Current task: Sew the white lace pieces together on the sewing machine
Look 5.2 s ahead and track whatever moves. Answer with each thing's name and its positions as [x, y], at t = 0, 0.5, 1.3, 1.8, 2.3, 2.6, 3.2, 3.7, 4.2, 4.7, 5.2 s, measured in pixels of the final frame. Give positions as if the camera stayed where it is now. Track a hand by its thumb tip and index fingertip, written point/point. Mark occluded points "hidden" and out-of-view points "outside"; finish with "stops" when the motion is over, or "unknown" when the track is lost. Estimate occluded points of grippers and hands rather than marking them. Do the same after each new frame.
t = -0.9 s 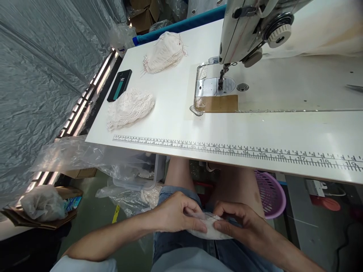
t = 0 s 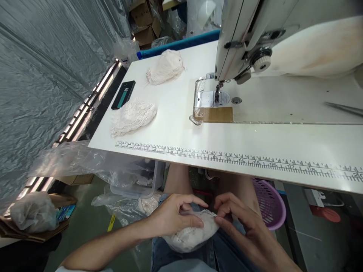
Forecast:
white lace piece with mesh lining: [203, 227] [203, 190] [218, 209] [217, 214] [215, 217] [215, 220] [214, 222] [219, 224] [225, 227] [228, 228] [227, 229]
white floral lace piece: [186, 237] [154, 134] [145, 118] stops
left hand: [207, 226]/[207, 207] [140, 89]/[136, 104] [232, 206]/[220, 202] [233, 214]/[224, 215] [232, 217]/[221, 216] [229, 214]/[218, 215] [233, 219]/[215, 215] [241, 224]/[222, 221] [249, 229]/[226, 226] [245, 238]/[224, 229] [239, 226]/[225, 230]
right hand: [217, 214]/[220, 224] [230, 184]/[226, 181] [244, 196]/[241, 197] [234, 207]/[229, 210] [232, 212]/[227, 214] [244, 200]/[242, 210] [244, 208]/[240, 214] [294, 221]/[283, 213] [285, 219]/[275, 222] [236, 223]/[244, 239] [235, 224]/[241, 233]

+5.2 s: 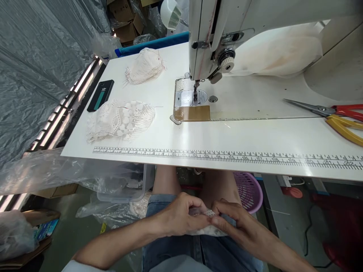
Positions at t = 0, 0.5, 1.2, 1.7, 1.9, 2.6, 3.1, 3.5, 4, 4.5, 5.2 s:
white lace piece with mesh lining: [208, 224] [216, 229] [214, 230] [209, 226] [209, 226] [203, 212] [177, 137] [180, 132] [180, 132] [188, 129] [188, 115]
left hand: [217, 219]/[206, 225] [216, 234]/[209, 230] [216, 231]/[209, 230] [210, 229]/[205, 230] [210, 229]/[206, 230] [205, 216]/[201, 213] [195, 111]/[186, 110] [199, 111]/[191, 109] [199, 111]/[192, 111] [187, 105]/[195, 110] [186, 98]/[196, 92]
right hand: [214, 218]/[220, 225] [215, 219]/[227, 233] [213, 222]/[220, 233] [213, 226]/[215, 228] [210, 222]/[218, 230] unknown

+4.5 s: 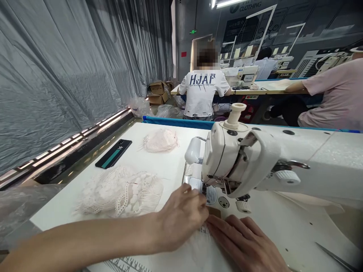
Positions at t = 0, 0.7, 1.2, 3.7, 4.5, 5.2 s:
white lace piece with mesh lining: [190, 246] [192, 215] [195, 207] hidden hidden outside
white floral lace piece: [126, 193] [126, 193] [126, 193] outside outside outside
left hand: [193, 205]/[201, 214] [193, 195]/[204, 191] [197, 203]/[204, 201] unknown
right hand: [226, 238]/[206, 223] [226, 222]/[206, 204] [229, 223]/[206, 202] unknown

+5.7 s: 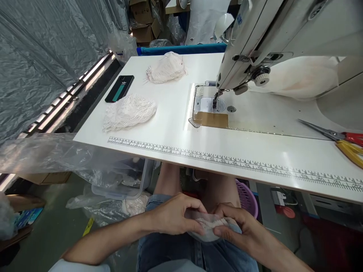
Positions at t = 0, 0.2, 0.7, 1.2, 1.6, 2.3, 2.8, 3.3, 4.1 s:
white lace piece with mesh lining: [211, 227] [209, 223] [209, 222] [205, 228] [205, 225] [204, 223] [205, 226] [205, 226] [201, 221]
white floral lace piece: [208, 228] [207, 224] [206, 224] [203, 230] [204, 227] [203, 225] [203, 228] [203, 228] [198, 222]
left hand: [209, 237]/[208, 224] [210, 239]/[206, 222] [206, 233]/[201, 227] [203, 234]/[200, 225] [196, 231]/[197, 223] [194, 233]/[198, 216] [191, 232]/[197, 226] [202, 235]/[199, 229] [203, 231]/[202, 222]
right hand: [212, 225]/[218, 233] [212, 226]/[216, 231] [210, 223]/[213, 228] [206, 229]/[208, 234] [211, 227]/[214, 232] [212, 226]/[214, 227] [214, 228]/[214, 230] [207, 228]/[207, 232] [201, 225]/[208, 233]

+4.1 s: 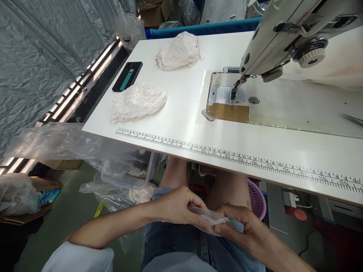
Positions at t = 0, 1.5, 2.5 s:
left hand: [214, 233]/[213, 222] [218, 239]/[211, 222] [223, 209]/[216, 216]

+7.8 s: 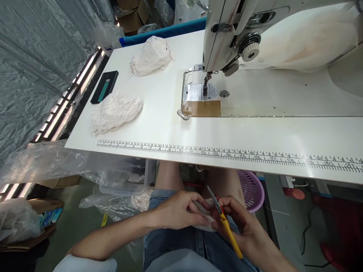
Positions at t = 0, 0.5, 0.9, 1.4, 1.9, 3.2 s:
scissors with red and yellow handles: [222, 217] [226, 217] [225, 216] [236, 230] [246, 242] hidden
left hand: [212, 226]/[209, 213] [217, 233]/[214, 224] [216, 229]/[211, 225] [211, 229]/[211, 224] [213, 230]/[212, 226] [212, 225]/[209, 218]

